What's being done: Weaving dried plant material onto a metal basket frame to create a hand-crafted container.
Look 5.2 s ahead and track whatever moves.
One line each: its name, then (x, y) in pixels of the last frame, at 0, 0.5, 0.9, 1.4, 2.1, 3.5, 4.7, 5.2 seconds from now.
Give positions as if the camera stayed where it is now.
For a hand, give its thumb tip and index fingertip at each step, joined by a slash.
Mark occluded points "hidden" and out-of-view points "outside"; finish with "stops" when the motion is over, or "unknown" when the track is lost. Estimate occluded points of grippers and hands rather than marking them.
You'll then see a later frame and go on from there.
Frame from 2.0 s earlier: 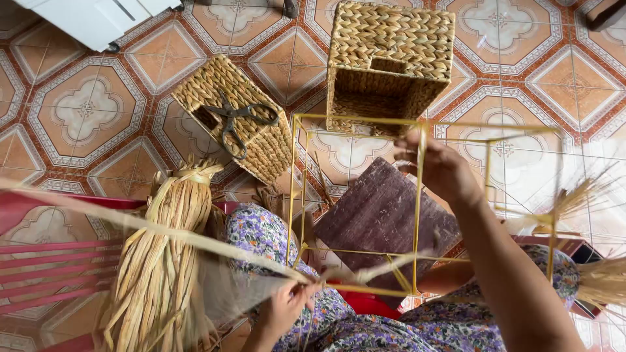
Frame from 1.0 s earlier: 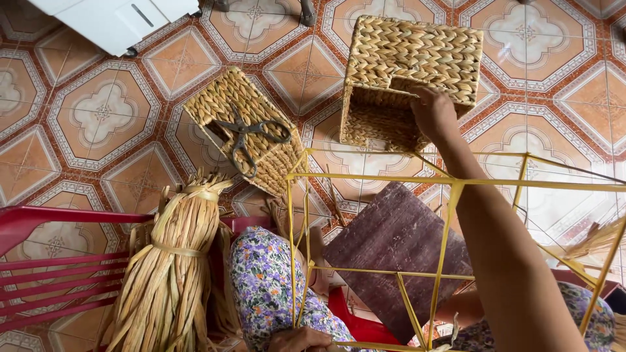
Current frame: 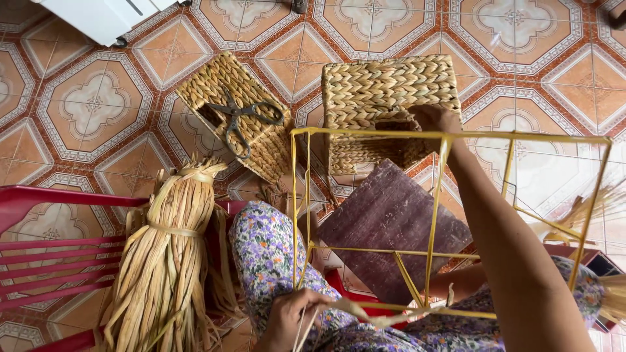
yellow metal wire basket frame: (434, 217) (429, 232) (409, 246) (415, 249) (416, 255) (413, 261) (426, 233) (441, 230)
large woven rectangular basket: (391, 110) (384, 127) stops
flat dried plant strand: (377, 319) outside (365, 262) (367, 267) (409, 316) (362, 300) (352, 208) (371, 193)
thin pale stick: (303, 328) (323, 227) (305, 271) (306, 271) (297, 286) (290, 305) (309, 238) (346, 221)
left hand: (322, 301)/(323, 299) (322, 289)/(319, 294) (319, 271)/(318, 278) (324, 272)/(320, 284) (318, 274)/(322, 275) (304, 278)/(307, 265) (323, 250)/(322, 254) (326, 262)/(324, 247)
right hand: (411, 117)/(409, 117) (463, 252)/(459, 236) (373, 321)/(363, 309) (336, 277)/(330, 261) (350, 350)/(350, 337) (392, 317)/(395, 310) (454, 320)/(446, 305) outside

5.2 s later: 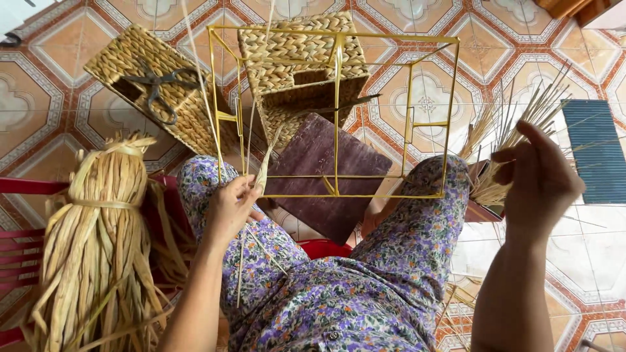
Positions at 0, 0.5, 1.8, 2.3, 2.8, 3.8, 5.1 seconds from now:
yellow metal wire basket frame: (336, 115) (328, 121) (328, 121) (328, 121) (329, 122) (337, 119) (344, 128)
flat dried plant strand: (289, 119) (282, 118) (282, 118) (334, 211) (321, 218) (278, 160) (295, 141)
thin pale stick: (253, 112) (240, 130) (240, 130) (220, 149) (240, 148) (224, 162) (252, 151)
thin pale stick: hidden (538, 91) (542, 97) hidden hidden (306, 133) (299, 120)
left hand: (260, 188)/(257, 180) (282, 186)/(286, 177) outside (246, 181)/(243, 164) (251, 204)/(251, 194) (263, 192)/(262, 195) (261, 184)/(263, 186)
right hand: (524, 147)/(518, 132) (509, 94)/(508, 90) (506, 136)/(509, 135) unknown

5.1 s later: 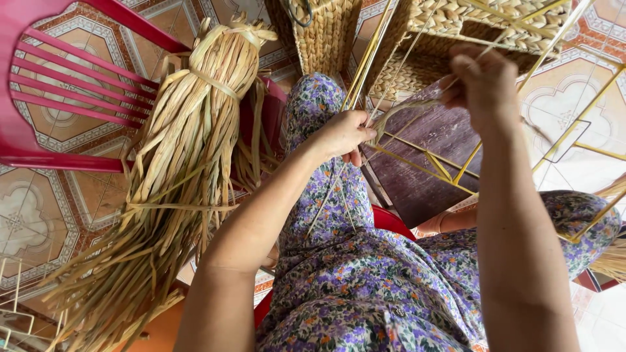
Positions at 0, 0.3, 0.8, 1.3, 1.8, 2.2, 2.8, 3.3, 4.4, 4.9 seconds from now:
flat dried plant strand: (430, 103) (461, 109) (460, 106) (453, 107) (457, 117) (459, 117) (383, 125) (397, 183) (413, 162) (442, 198)
thin pale stick: (384, 93) (381, 91) (376, 96) (376, 93) (376, 99) (376, 100) (383, 103) (384, 106) (377, 107) (367, 100)
thin pale stick: (455, 81) (399, 107) (389, 119) (386, 122) (383, 128) (384, 128) (388, 126) (384, 122) (384, 121) (391, 117)
left hand: (373, 132)/(372, 134) (371, 131)/(369, 135) (368, 130)/(369, 133) (371, 129)/(373, 127) (370, 130)/(377, 133) (371, 131)/(377, 133) (377, 137)/(380, 143) (374, 137)/(377, 142) (377, 141)/(371, 148) (382, 150)/(382, 139)
right hand: (459, 54)/(450, 48) (391, 101)/(388, 96) (382, 112)/(380, 102) (394, 166)/(392, 158) (363, 167)/(358, 170) (361, 170)/(358, 175) (376, 142)/(379, 134) (399, 189)/(396, 198) (395, 170)/(397, 166) (441, 182)/(425, 179)

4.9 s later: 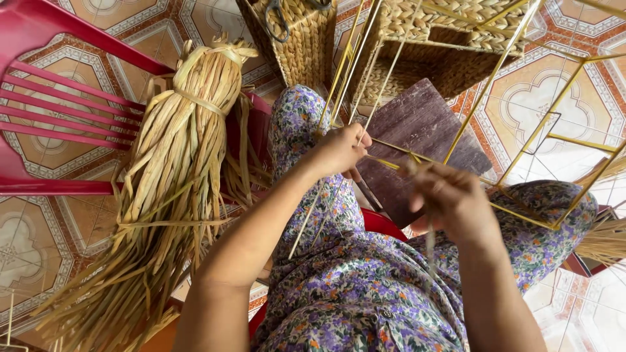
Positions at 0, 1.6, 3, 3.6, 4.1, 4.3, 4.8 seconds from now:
yellow metal wire basket frame: (473, 108) (518, 96) (470, 105) (467, 110) (467, 111) (475, 113) (466, 114)
flat dried plant strand: (423, 191) (437, 135) (396, 128) (407, 128) (409, 136) (401, 124) (396, 120)
thin pale stick: (342, 103) (386, 67) (349, 80) (349, 80) (348, 84) (343, 97) (336, 105)
thin pale stick: (370, 117) (422, 79) (371, 113) (365, 102) (368, 105) (363, 103) (356, 110)
thin pale stick: hidden hidden hidden hidden hidden (459, 65) (446, 68)
left hand: (365, 150)/(364, 139) outside (346, 131)/(347, 121) (369, 145)/(364, 153) (366, 146)/(367, 153) (370, 143)/(369, 147) (367, 144)/(367, 145)
right hand: (419, 175)/(405, 174) outside unknown

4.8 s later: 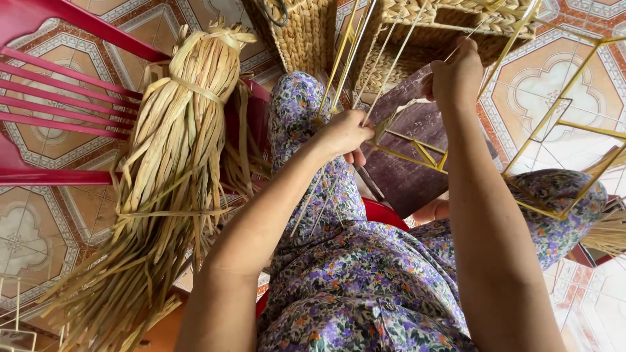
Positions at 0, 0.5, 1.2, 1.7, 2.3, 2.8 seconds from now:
flat dried plant strand: (399, 109) (397, 99) (404, 110) (409, 144) (430, 97) (407, 149)
thin pale stick: (452, 54) (416, 85) (390, 120) (379, 106) (379, 103) (386, 110)
left hand: (369, 133)/(369, 135) (368, 131)/(370, 131) (369, 134)/(378, 133) (380, 134)/(378, 140) (388, 142)/(377, 139) (386, 140)/(379, 147)
right hand: (434, 63)/(458, 40) (392, 110)/(409, 82) (388, 172)/(393, 154) (395, 162)/(391, 163) (439, 159)/(417, 155) (395, 169)/(392, 163)

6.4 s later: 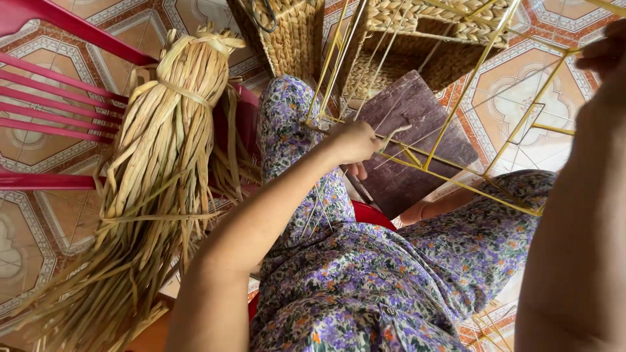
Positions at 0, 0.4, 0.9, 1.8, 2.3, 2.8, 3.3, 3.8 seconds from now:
flat dried plant strand: (395, 132) (391, 111) (392, 103) (388, 103) (388, 142) (389, 156) (429, 162) (398, 149)
thin pale stick: (379, 124) (383, 103) (383, 110) (377, 112) (378, 113) (385, 113) (381, 113) (386, 115)
thin pale stick: (509, 90) (511, 90) (440, 95) (381, 135) (386, 134) (389, 132) (392, 120) (394, 128)
left hand: (380, 143)/(369, 152) (378, 138)/(376, 142) (378, 134)/(377, 140) (377, 133)/(376, 136) (374, 136)/(373, 131) (384, 138)/(384, 145) (392, 151)/(384, 144) (391, 142)/(382, 150)
right hand: outside/(601, 36) (597, 17)/(580, 25) (498, 37)/(506, 30) (352, 193)/(349, 201) (373, 171)/(382, 149) (385, 158)/(380, 154) (449, 149)/(427, 143) (393, 166)/(394, 153)

